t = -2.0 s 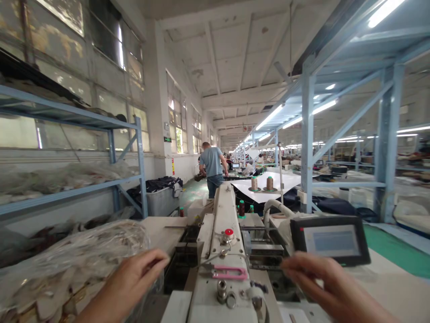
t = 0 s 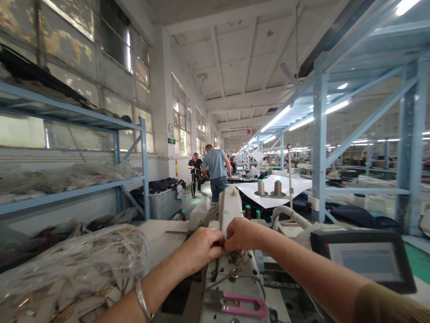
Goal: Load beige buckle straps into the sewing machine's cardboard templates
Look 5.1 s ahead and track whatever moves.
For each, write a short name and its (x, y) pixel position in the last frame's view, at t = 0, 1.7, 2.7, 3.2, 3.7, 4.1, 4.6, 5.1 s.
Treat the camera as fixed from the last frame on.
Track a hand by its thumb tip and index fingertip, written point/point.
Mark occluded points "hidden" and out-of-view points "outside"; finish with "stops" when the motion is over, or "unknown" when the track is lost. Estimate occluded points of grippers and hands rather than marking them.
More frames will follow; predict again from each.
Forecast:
beige rectangular bag panel: (274, 307) (274, 307) (274, 307) outside outside outside outside outside
right hand: (229, 253)/(231, 250) (233, 245)/(230, 249) outside unknown

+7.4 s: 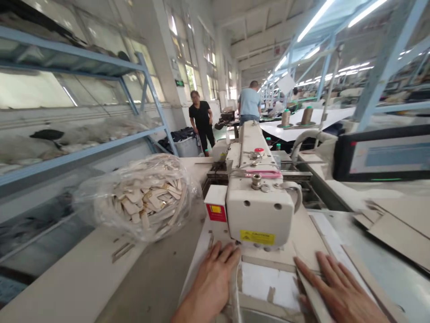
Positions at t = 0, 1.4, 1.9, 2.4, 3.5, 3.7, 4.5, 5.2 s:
beige rectangular bag panel: (290, 240) hidden (299, 238) stops
short beige buckle strap: (372, 285) (389, 307) outside (277, 318) (281, 316) (281, 320) stops
long beige handle loop: (316, 301) (231, 277) stops
right hand: (307, 293)/(296, 261) outside/(404, 314) outside unknown

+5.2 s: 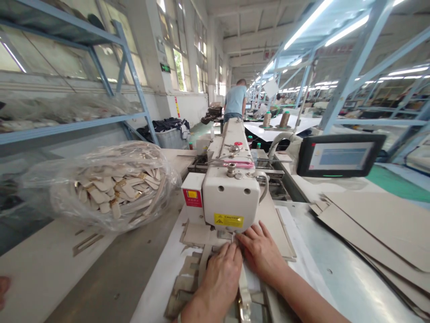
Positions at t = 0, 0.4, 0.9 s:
beige rectangular bag panel: (262, 219) (262, 219) (253, 230)
left hand: (231, 260)/(240, 246) (228, 262)/(238, 247) (225, 271)/(238, 254)
right hand: (246, 245)/(236, 238) (244, 248)/(233, 241) (267, 279)/(240, 260)

